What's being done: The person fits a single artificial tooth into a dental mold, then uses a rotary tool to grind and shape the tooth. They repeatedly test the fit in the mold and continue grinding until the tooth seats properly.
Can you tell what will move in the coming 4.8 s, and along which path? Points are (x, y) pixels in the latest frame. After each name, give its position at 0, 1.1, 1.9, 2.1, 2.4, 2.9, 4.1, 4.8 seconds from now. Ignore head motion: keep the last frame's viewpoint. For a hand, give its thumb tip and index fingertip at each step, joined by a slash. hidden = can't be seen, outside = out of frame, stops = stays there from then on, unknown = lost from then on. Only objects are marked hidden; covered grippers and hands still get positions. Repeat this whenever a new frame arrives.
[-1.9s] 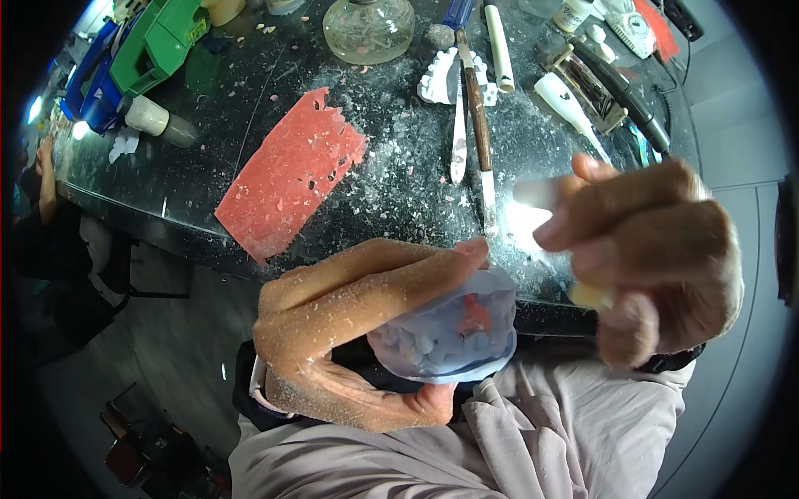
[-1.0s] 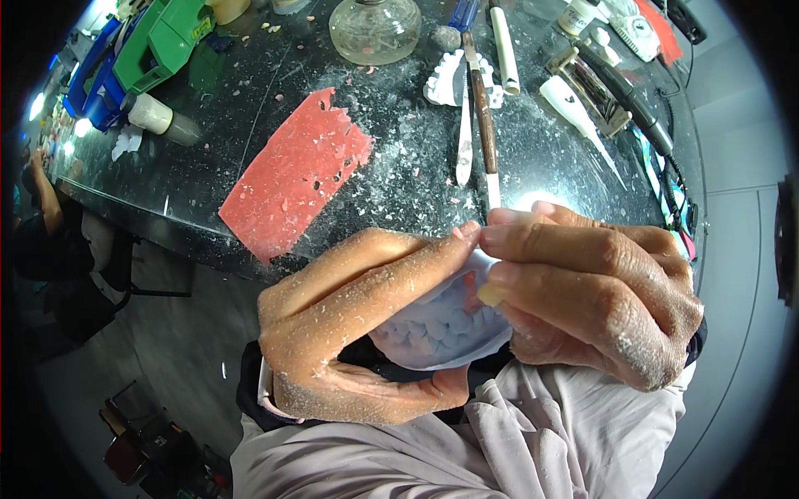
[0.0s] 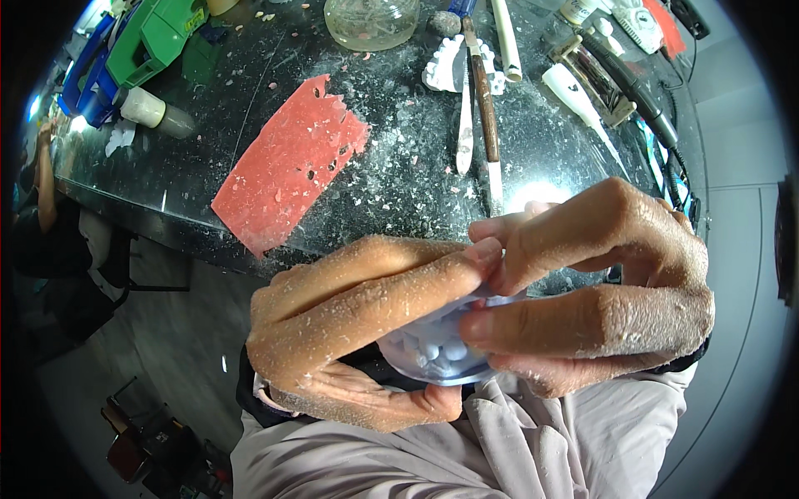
light blue dental mold: (439, 339) (435, 350) (433, 355) (435, 354) (434, 347) (437, 365) (441, 353) (428, 371)
ivory artificial tooth: hidden (470, 359) (464, 361) (467, 360) (468, 353) (469, 376) (472, 362) (431, 391)
left hand: (469, 387)/(451, 252) (454, 349)/(462, 279) (471, 369)/(479, 281) (472, 367)/(482, 283) (464, 357)/(472, 276) (468, 350)/(478, 273) (473, 353)/(480, 285) (489, 368)/(461, 340)
right hand: (476, 353)/(483, 328) (480, 361)/(496, 339) (500, 369)/(510, 352) (514, 381)/(517, 357) (494, 358)/(504, 346) (459, 370)/(490, 368) (456, 355)/(481, 343) (481, 389)/(523, 352)

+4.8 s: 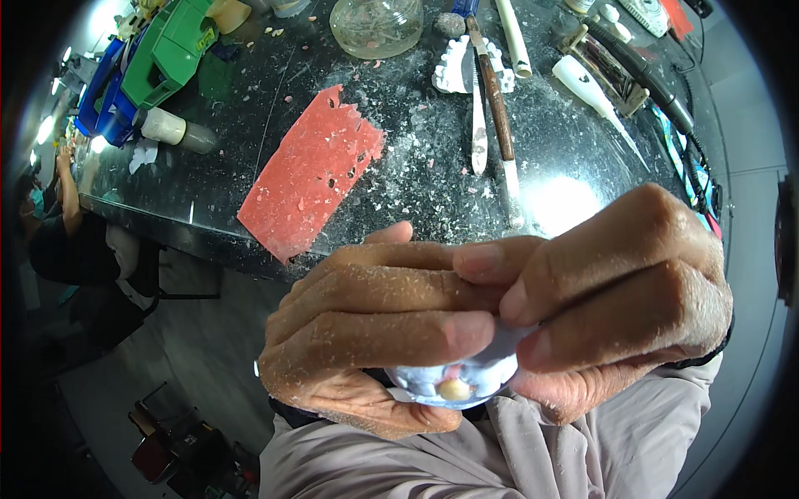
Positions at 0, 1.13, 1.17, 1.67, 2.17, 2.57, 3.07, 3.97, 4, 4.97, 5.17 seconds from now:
light blue dental mold: (452, 369) (464, 349) (462, 350) (454, 353) (459, 356) (444, 348) (447, 352) (460, 353) (460, 352) (470, 346) (476, 374)
ivory artificial tooth: (454, 389) (475, 374) (474, 375) (467, 375) (471, 378) (467, 324) (472, 332) (494, 336) (494, 335) (502, 340) (493, 387)
left hand: (514, 367)/(483, 339) (479, 342)/(528, 268) (479, 342)/(530, 268) (480, 382)/(465, 239) (474, 381)/(478, 232) (450, 398)/(413, 213) (455, 397)/(424, 227) (504, 375)/(458, 275) (507, 374)/(458, 272) (499, 370)/(490, 253) (517, 410)/(500, 292)
right hand: (503, 387)/(544, 351) (502, 372)/(533, 317) (505, 372)/(534, 317) (495, 377)/(521, 315) (511, 380)/(544, 329) (509, 343)/(482, 280) (523, 343)/(485, 300) (503, 370)/(506, 313) (497, 367)/(503, 311) (534, 338)/(527, 308) (544, 356)/(546, 335)

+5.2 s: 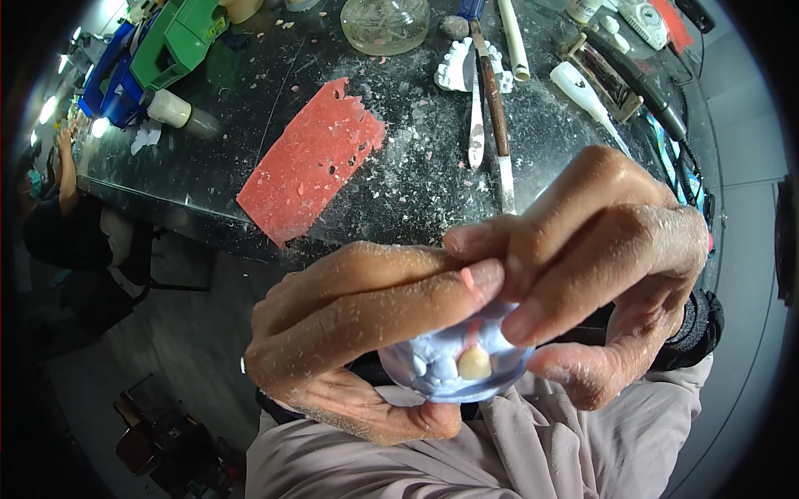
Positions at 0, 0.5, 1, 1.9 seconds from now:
light blue dental mold: (457, 349) (456, 383) (449, 399) (446, 360)
ivory artificial tooth: (473, 363) (452, 395) (440, 403) (463, 360)
left hand: (499, 389)/(476, 262) (550, 325)/(512, 341) (494, 343)/(457, 352) (458, 364)/(467, 282)
right hand: (525, 338)/(525, 314) (505, 409)/(541, 383) (487, 400)/(540, 390) (504, 356)/(511, 322)

